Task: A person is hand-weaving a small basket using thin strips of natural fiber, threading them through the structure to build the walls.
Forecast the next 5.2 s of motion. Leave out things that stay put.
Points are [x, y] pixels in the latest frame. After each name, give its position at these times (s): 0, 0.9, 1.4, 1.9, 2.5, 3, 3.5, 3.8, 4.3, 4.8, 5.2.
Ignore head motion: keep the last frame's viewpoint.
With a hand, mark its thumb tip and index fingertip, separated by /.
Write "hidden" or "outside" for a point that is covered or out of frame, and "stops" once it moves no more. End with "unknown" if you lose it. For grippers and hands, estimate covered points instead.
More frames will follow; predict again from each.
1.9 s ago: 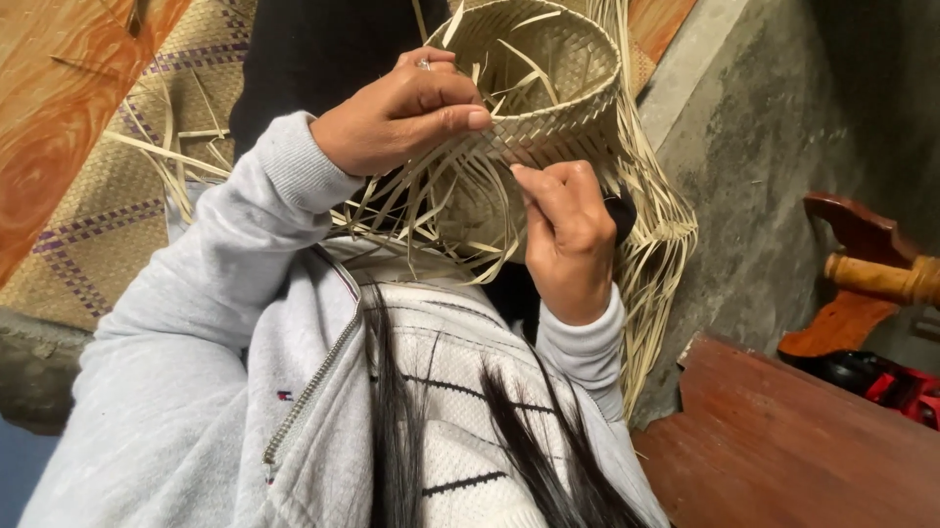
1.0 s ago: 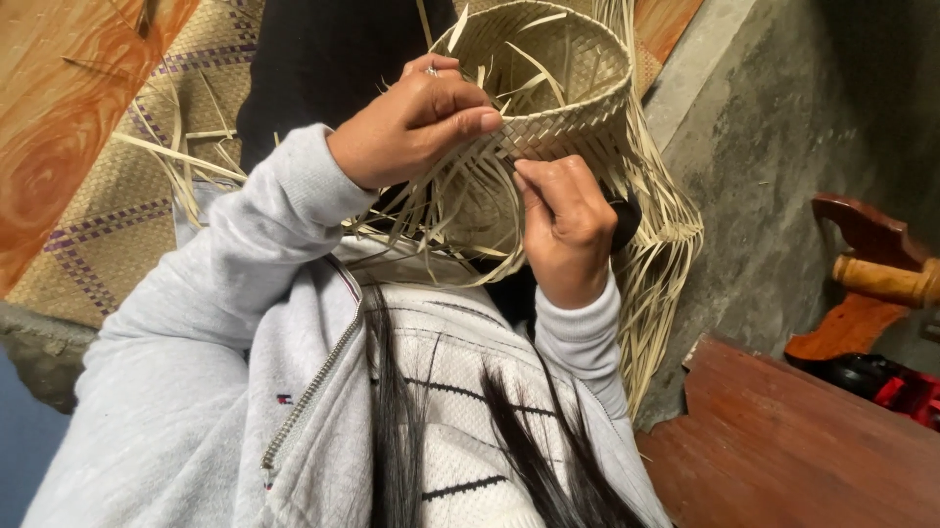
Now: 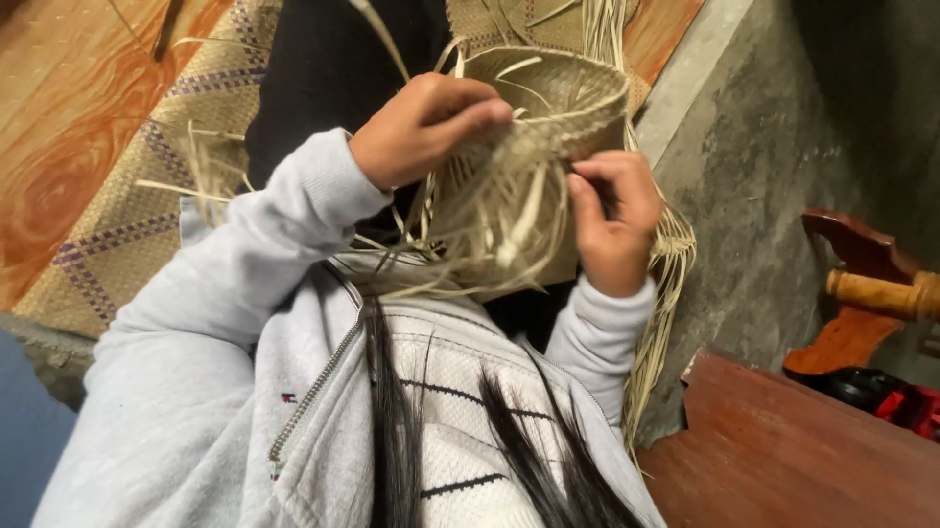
small woven fiber basket: [529, 150] [538, 134] [535, 134] [530, 133] [514, 134] [518, 133] [523, 129] [522, 132] [523, 132] [533, 135] [522, 132]
thin dark metal weaving pin: hidden [519, 138] [515, 138] hidden hidden hidden [496, 133] [499, 136] [496, 133] [507, 140] [498, 142]
left hand: [505, 117]/[504, 134] [463, 164]/[523, 102] [491, 144]/[514, 98] [501, 119]/[504, 107] [413, 87]/[431, 73] [448, 131]/[456, 136] [474, 135]/[458, 137] [474, 136]/[461, 133] [482, 139]/[468, 125] [490, 138]/[474, 104] [463, 138]/[464, 133]
right hand: [572, 183]/[577, 173] [525, 152]/[535, 150] [518, 151]/[527, 146] [518, 143]/[505, 119] [508, 142]/[498, 119] [510, 147]/[498, 115] [505, 146]/[515, 142] [506, 146]/[514, 145] [505, 148]/[515, 148] [517, 152]/[524, 148] [505, 156]/[515, 152]

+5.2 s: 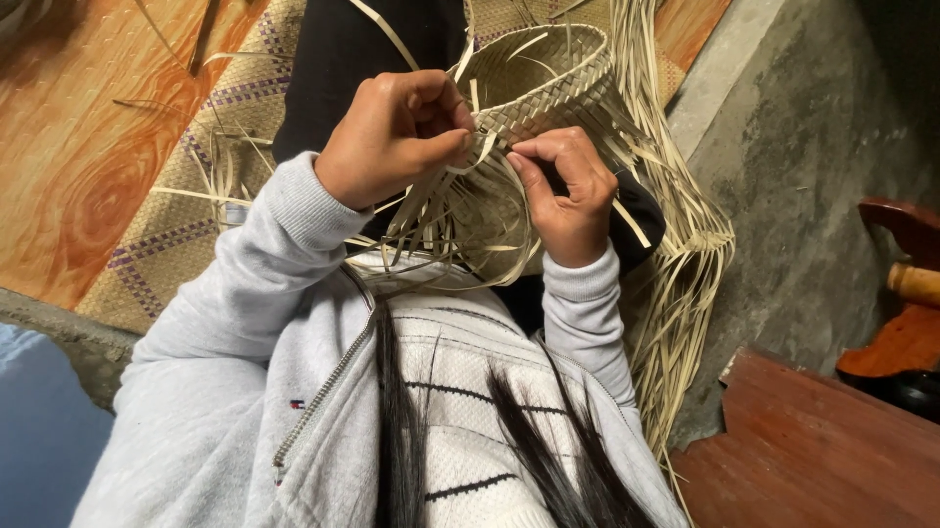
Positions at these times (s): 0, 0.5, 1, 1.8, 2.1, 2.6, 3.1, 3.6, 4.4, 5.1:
thin dark metal weaving pin: [501, 144] [497, 137] [496, 139] [497, 139] [498, 143] [498, 143] [502, 145] [515, 144] [520, 145] hidden
left hand: [465, 142]/[464, 136] [462, 133]/[461, 125] [463, 133]/[454, 132] [469, 138]/[462, 130] [476, 144]/[454, 118] [464, 142]/[463, 131] [483, 146]/[468, 124] [461, 162]/[480, 113] [495, 136]/[487, 105] [498, 146]/[492, 146]
right hand: [509, 156]/[518, 152] [507, 151]/[517, 153] [504, 152]/[515, 152] [504, 152]/[515, 155] [504, 153]/[515, 156] [503, 154]/[515, 157] [508, 154]/[518, 157] [530, 158]/[528, 148] [532, 161]/[534, 153] [552, 191]/[533, 158]

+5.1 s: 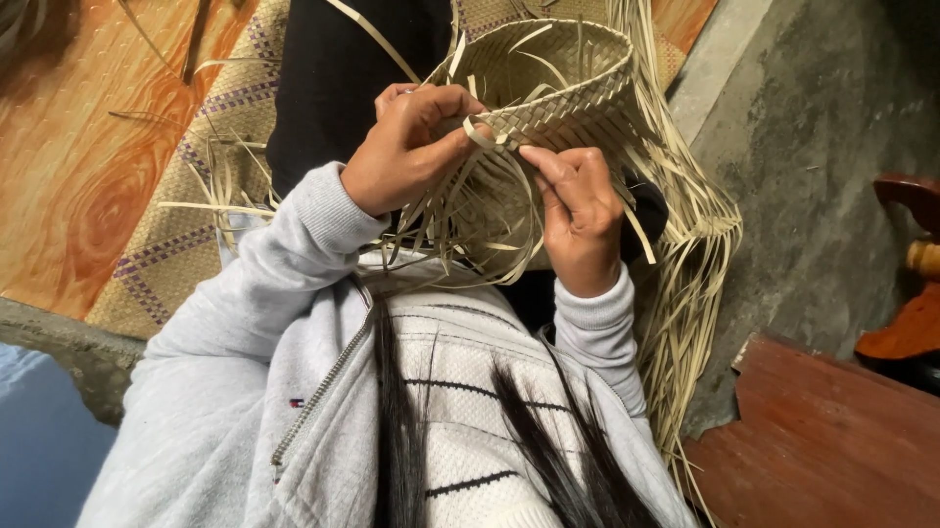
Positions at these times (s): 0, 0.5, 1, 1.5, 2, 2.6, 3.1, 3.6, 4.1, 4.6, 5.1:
thin dark metal weaving pin: hidden hidden hidden [555, 204] [560, 216] [567, 221] [576, 223] [581, 224] [603, 222] [606, 213] [595, 210]
left hand: [490, 135]/[484, 135] [490, 122]/[492, 120] [478, 119]/[480, 106] [484, 150]/[488, 129] [485, 150]/[492, 135] [505, 177]/[493, 154] [506, 170]/[492, 151] [510, 170]/[491, 147] [485, 161]/[494, 135] [486, 147]/[485, 134] [495, 156]/[489, 141]
right hand: [547, 180]/[526, 147] [568, 199]/[533, 161] [586, 210]/[605, 253] [523, 164]/[535, 176] [529, 183]/[549, 196] [537, 191]/[555, 205] [544, 196]/[560, 209] [553, 199]/[567, 212] [567, 197]/[582, 210] [565, 186]/[575, 194] [547, 187]/[556, 194]

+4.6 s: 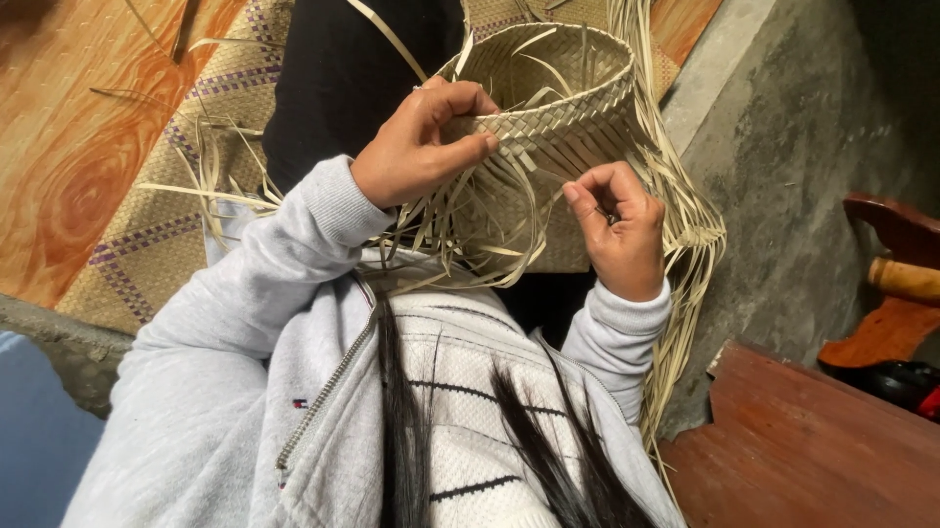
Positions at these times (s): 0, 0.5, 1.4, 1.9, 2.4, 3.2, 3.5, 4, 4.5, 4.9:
left hand: [494, 145]/[493, 132] [502, 155]/[496, 139] [510, 154]/[493, 135] [501, 141]/[494, 134] [499, 155]/[498, 140] [507, 143]/[493, 131] [511, 141]/[499, 127] [504, 132]/[496, 131] [478, 132]/[489, 119] [510, 129]/[514, 137]
right hand: [569, 189]/[578, 196] [551, 189]/[560, 196] [552, 187]/[559, 193] [547, 187]/[555, 194] [550, 190]/[563, 198] [558, 193]/[568, 203] [560, 209]/[564, 213] [551, 209]/[553, 209] [611, 222]/[634, 190] [557, 194]/[541, 157]

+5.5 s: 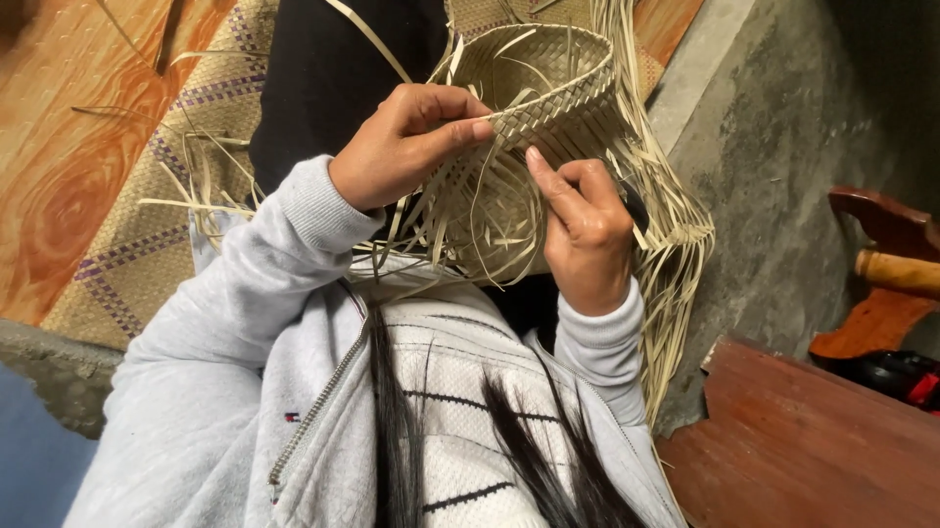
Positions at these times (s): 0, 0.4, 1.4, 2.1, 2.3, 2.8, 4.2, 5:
thin dark metal weaving pin: hidden hidden [503, 147] [501, 144] [500, 143] [494, 138] [502, 156] [507, 172]
left hand: [487, 133]/[493, 145] [480, 126]/[490, 139] [498, 175]/[499, 158] [474, 156]/[482, 129] [467, 152]/[486, 123] [487, 195]/[451, 209] [437, 164]/[456, 157] [480, 172]/[475, 167]
right hand: [550, 185]/[529, 154] [536, 175]/[519, 151] [519, 167]/[517, 153] [514, 163]/[516, 153] [516, 162]/[513, 151] [515, 154]/[510, 155] [520, 174]/[519, 165] [524, 181]/[523, 181]

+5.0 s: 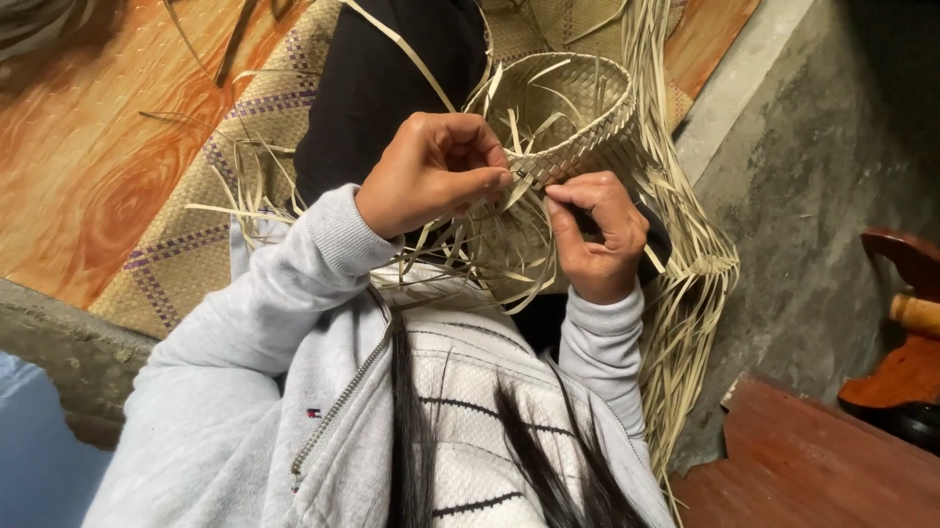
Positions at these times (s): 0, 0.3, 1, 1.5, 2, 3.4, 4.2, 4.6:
small woven fiber basket: [546, 157] [550, 158] [557, 154] [560, 156] [567, 157] [562, 162] [560, 157] [551, 157]
thin dark metal weaving pin: [533, 183] [536, 182] [535, 176] [541, 179] [554, 173] hidden [589, 197] [580, 193]
left hand: [508, 182]/[503, 177] [511, 181]/[509, 177] [511, 175]/[510, 167] [525, 182]/[511, 141] [479, 178]/[529, 156] [528, 160]/[530, 154] [519, 178]/[531, 161] [538, 177]/[537, 174]
right hand: [550, 193]/[549, 192] [550, 192]/[550, 191] [551, 195]/[555, 191] [552, 198]/[556, 188] [571, 198]/[569, 177] [598, 256]/[584, 215] [559, 197]/[580, 195] [557, 197]/[565, 208]

